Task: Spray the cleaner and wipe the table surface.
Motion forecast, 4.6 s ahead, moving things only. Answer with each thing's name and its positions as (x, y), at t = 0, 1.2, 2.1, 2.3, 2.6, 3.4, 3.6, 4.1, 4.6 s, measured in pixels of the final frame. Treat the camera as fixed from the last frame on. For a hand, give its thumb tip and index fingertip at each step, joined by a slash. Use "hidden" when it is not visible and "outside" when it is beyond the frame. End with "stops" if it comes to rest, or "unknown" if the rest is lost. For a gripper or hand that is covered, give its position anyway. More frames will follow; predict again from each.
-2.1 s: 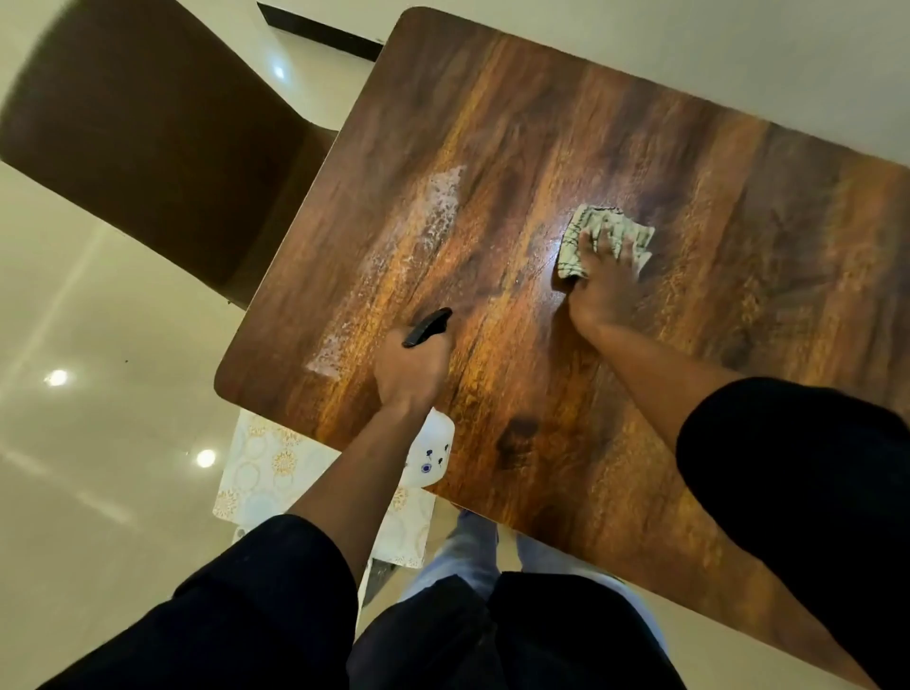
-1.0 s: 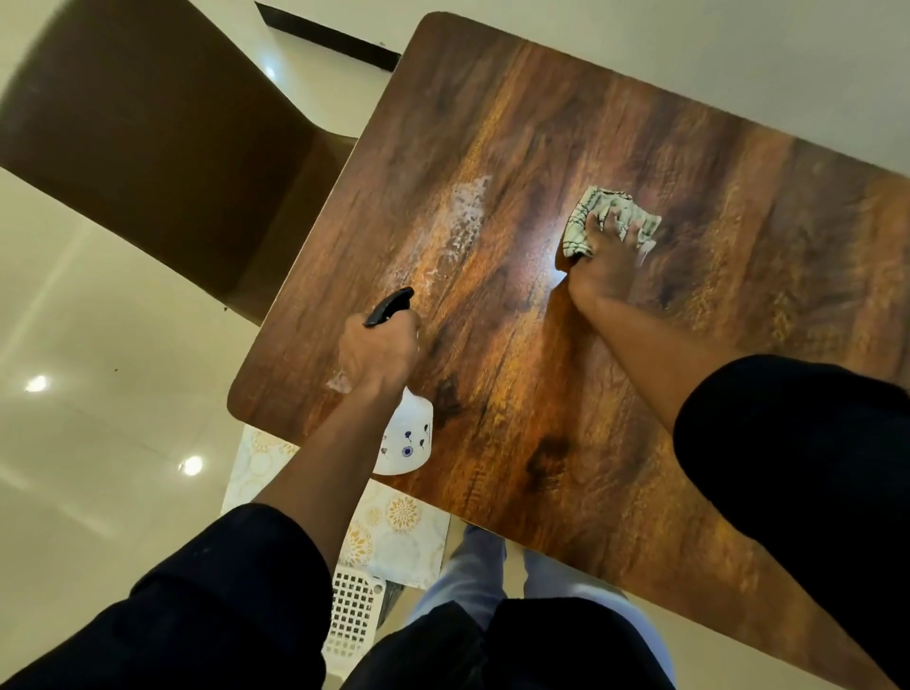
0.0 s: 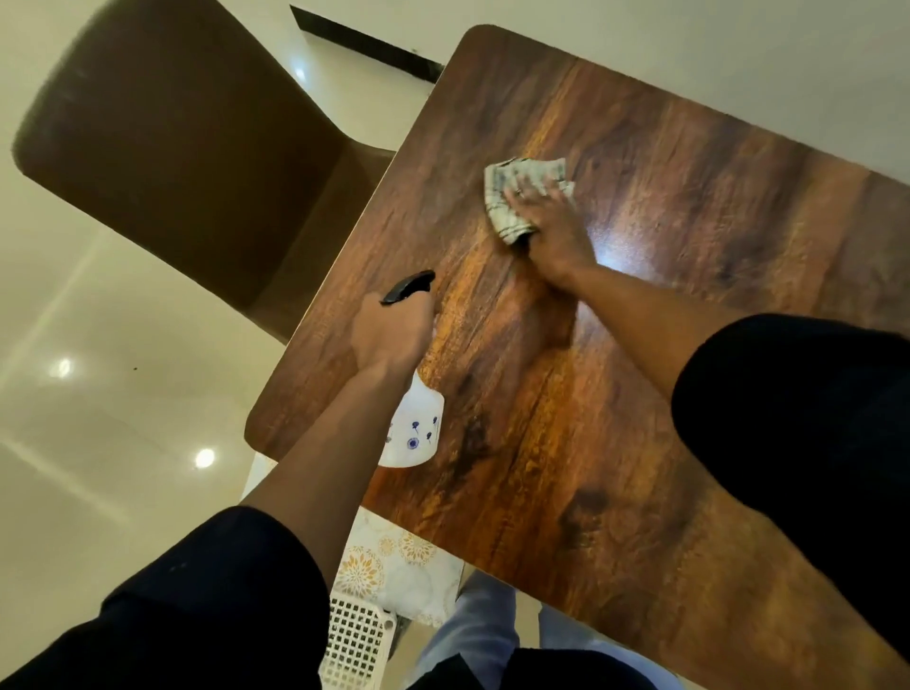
white spray bottle with black trigger: (412, 390) (424, 379) (389, 515) (394, 536) (363, 584) (358, 600) (371, 600) (465, 640) outside
checked cleaning rag: (526, 196) (618, 155) (573, 300) (571, 309) (438, 365) (545, 328) (497, 368) (568, 460) (695, 593)
left hand: (426, 305)/(411, 312) (436, 288)/(420, 300) (392, 411)/(373, 415) (397, 433)/(389, 440) (361, 481)/(371, 495) (358, 491)/(367, 504) (367, 493)/(372, 496) (484, 540)/(480, 541) (638, 609)/(600, 608)
right hand: (541, 232)/(511, 184) (610, 199)/(605, 142) (581, 348)/(556, 291) (557, 359)/(554, 301) (454, 401)/(418, 351) (538, 377)/(536, 316) (502, 415)/(477, 360) (596, 510)/(554, 456) (720, 652)/(680, 610)

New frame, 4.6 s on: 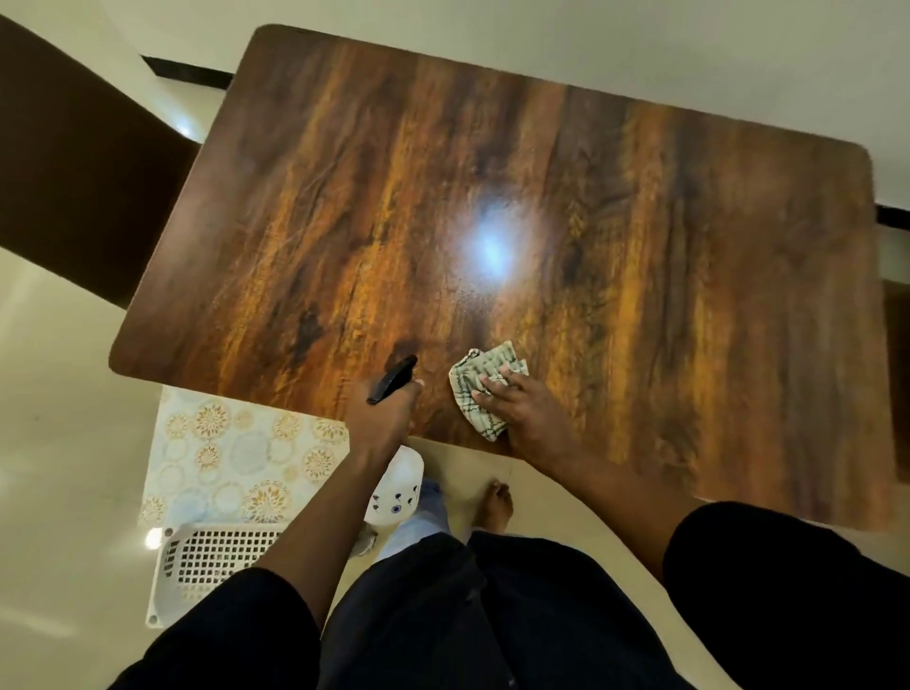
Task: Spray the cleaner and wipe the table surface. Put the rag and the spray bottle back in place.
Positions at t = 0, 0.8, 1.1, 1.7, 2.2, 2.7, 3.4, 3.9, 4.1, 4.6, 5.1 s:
white spray bottle with black trigger: (397, 461) (388, 513) (329, 533) (185, 618) (191, 619) (243, 574) (264, 557) (255, 562) stops
checked cleaning rag: (488, 386) (487, 429) (413, 444) (270, 496) (240, 514) (251, 505) (250, 504) (199, 513) (170, 544) (150, 566) (197, 561)
left hand: (418, 381)/(409, 404) (395, 442)/(372, 448) (294, 482)/(280, 497) (119, 607)/(110, 640) (113, 651)/(102, 649) (200, 599)/(193, 594) (233, 572)/(224, 565) (166, 566)/(176, 553) (106, 556)/(141, 542) (96, 602)/(118, 579) (164, 594)/(165, 588)
right hand: (512, 421)/(481, 401) (503, 452)/(485, 421) (419, 455)/(399, 445) (225, 527)/(248, 492) (208, 541)/(212, 522) (227, 532)/(221, 515) (231, 522)/(217, 513) (183, 527)/(169, 530) (162, 557)/(128, 562) (104, 572)/(124, 554) (175, 564)/(164, 561)

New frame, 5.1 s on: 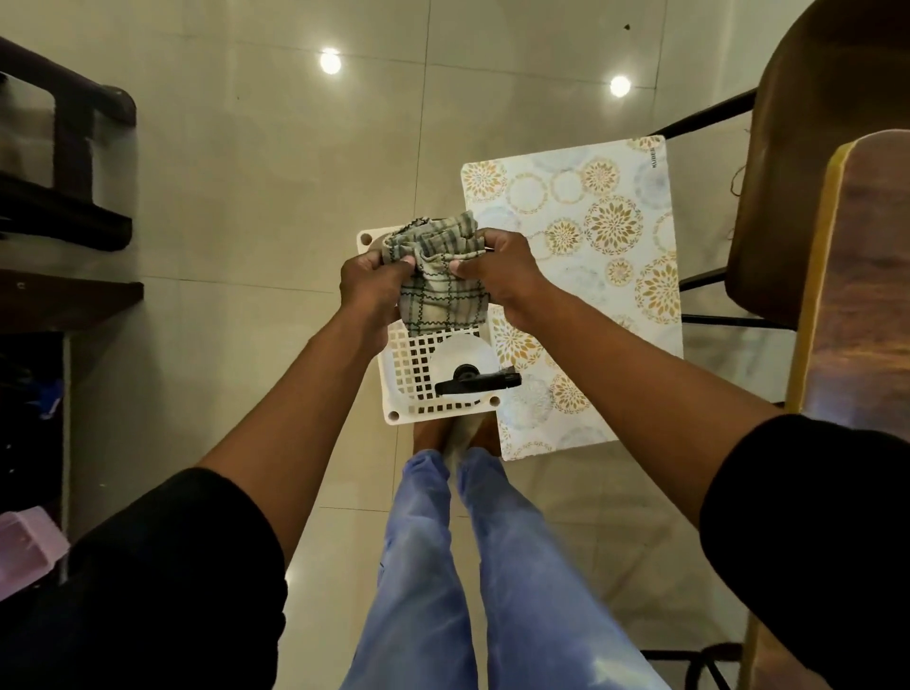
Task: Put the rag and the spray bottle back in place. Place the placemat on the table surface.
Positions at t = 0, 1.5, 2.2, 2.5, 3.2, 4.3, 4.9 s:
checked cleaning rag: (438, 273) (449, 281) (448, 296) stops
white floral placemat: (572, 289) (572, 289) (572, 289) (560, 283) (559, 281) (591, 248) outside
left hand: (410, 265)/(413, 256) (421, 300)/(427, 254) (554, 455)/(567, 460) (523, 454)/(505, 459) (514, 421)/(514, 415) (590, 426)/(586, 410) (396, 304)/(390, 185)
right hand: (455, 274)/(454, 255) (482, 292)/(474, 260) (598, 447)/(612, 433) (565, 452)/(565, 460) (567, 450)/(579, 434) (585, 464)/(595, 440) (694, 407)/(704, 439)

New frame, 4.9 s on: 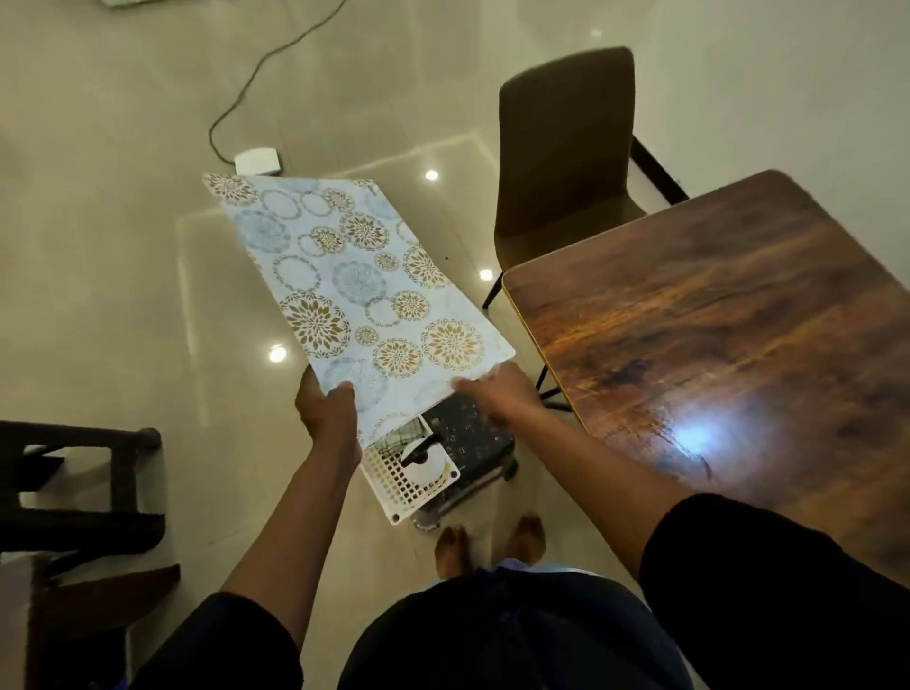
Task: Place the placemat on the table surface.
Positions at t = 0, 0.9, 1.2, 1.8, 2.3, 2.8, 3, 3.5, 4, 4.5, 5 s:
white floral placemat: (358, 286) (614, 308) (737, 356) outside outside outside outside outside outside outside outside
stack of white floral placemats: hidden hidden hidden (901, 505) outside outside outside outside outside outside outside
left hand: (345, 393)/(330, 360) (518, 387)/(518, 349) (626, 426)/(633, 386) (819, 535)/(833, 521) (864, 545)/(883, 529) (811, 433)/(821, 417) (813, 425)/(819, 402) (890, 572)/(901, 558) outside outside outside
right hand: (457, 376)/(477, 388) (732, 413)/(749, 399) (881, 513)/(905, 512) outside outside outside outside outside outside outside outside

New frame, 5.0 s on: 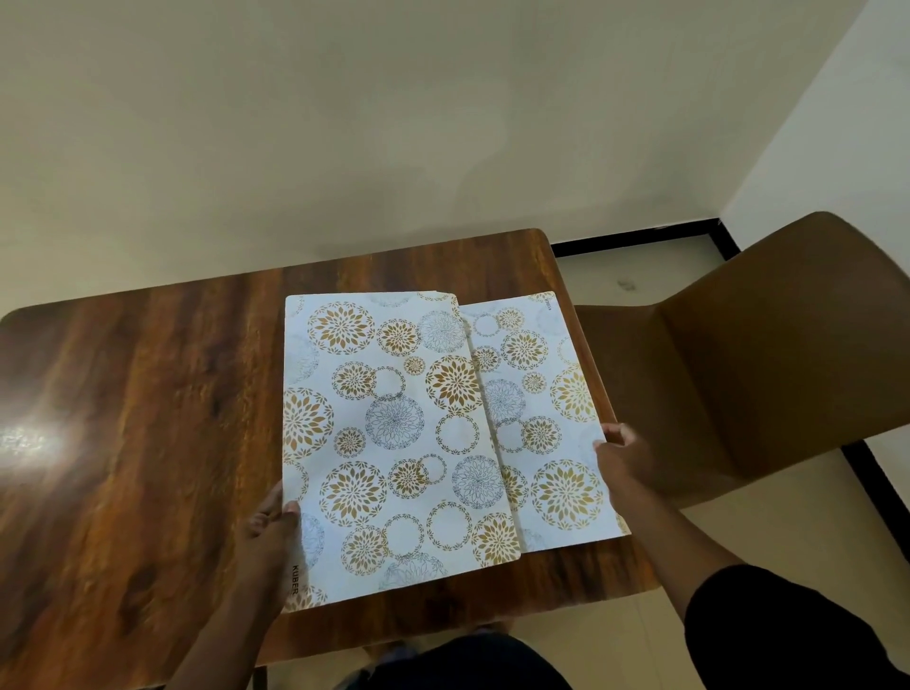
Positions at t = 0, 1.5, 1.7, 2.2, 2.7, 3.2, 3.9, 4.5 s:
left hand: (299, 507)/(299, 478) (288, 523)/(286, 493) (290, 521)/(287, 492) (292, 516)/(287, 487) (302, 510)/(305, 480) (304, 511)/(306, 482) (299, 512)/(308, 486) (292, 516)/(295, 485)
right hand: (598, 442)/(598, 431) (597, 413)/(597, 414) (598, 414)/(597, 415) (590, 412)/(605, 408) (508, 582)/(524, 505) (504, 583)/(522, 489) (503, 586)/(518, 478) (502, 582)/(515, 478)

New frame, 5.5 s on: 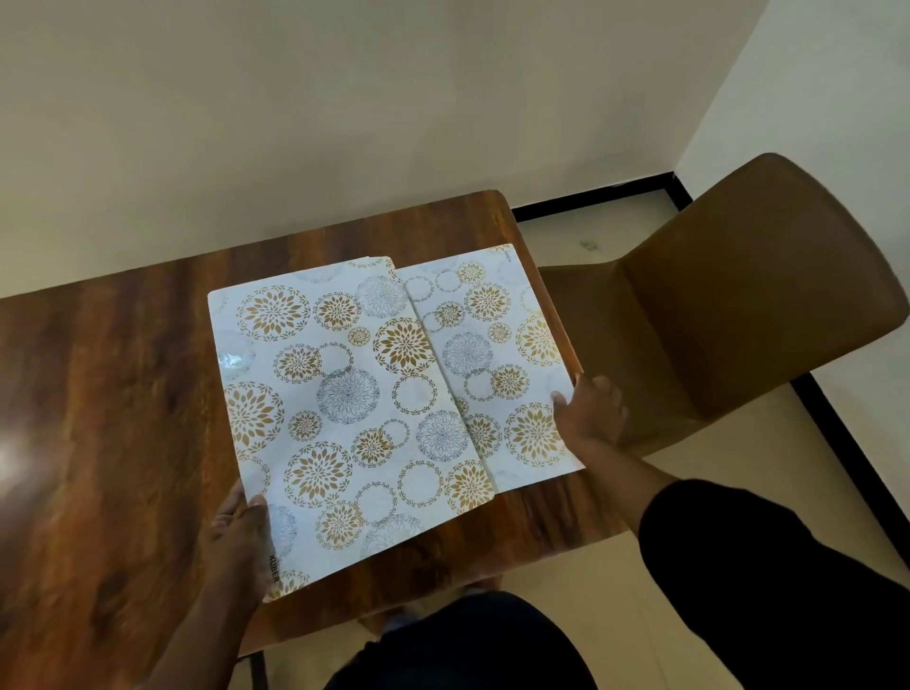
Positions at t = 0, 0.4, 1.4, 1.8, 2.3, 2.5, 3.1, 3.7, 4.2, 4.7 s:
stack of white floral placemats: (347, 398) (342, 398) (337, 402) (337, 403) (333, 408) (330, 409) (334, 410) (326, 414) (317, 421) (332, 414)
left hand: (263, 502)/(261, 473) (256, 505)/(253, 478) (255, 512)/(249, 485) (252, 516)/(246, 488) (247, 525)/(242, 497) (244, 528)/(240, 500) (257, 524)/(252, 498) (249, 535)/(246, 505) (240, 545)/(236, 515) (254, 528)/(250, 501)
right hand: (557, 390)/(581, 381) (568, 380)/(571, 386) (570, 373)/(571, 380) (575, 376)/(572, 380) (575, 376)/(576, 381) (574, 378)/(576, 380) (480, 450)/(485, 409) (473, 465)/(472, 415) (466, 468)/(473, 421) (483, 523)/(494, 442)

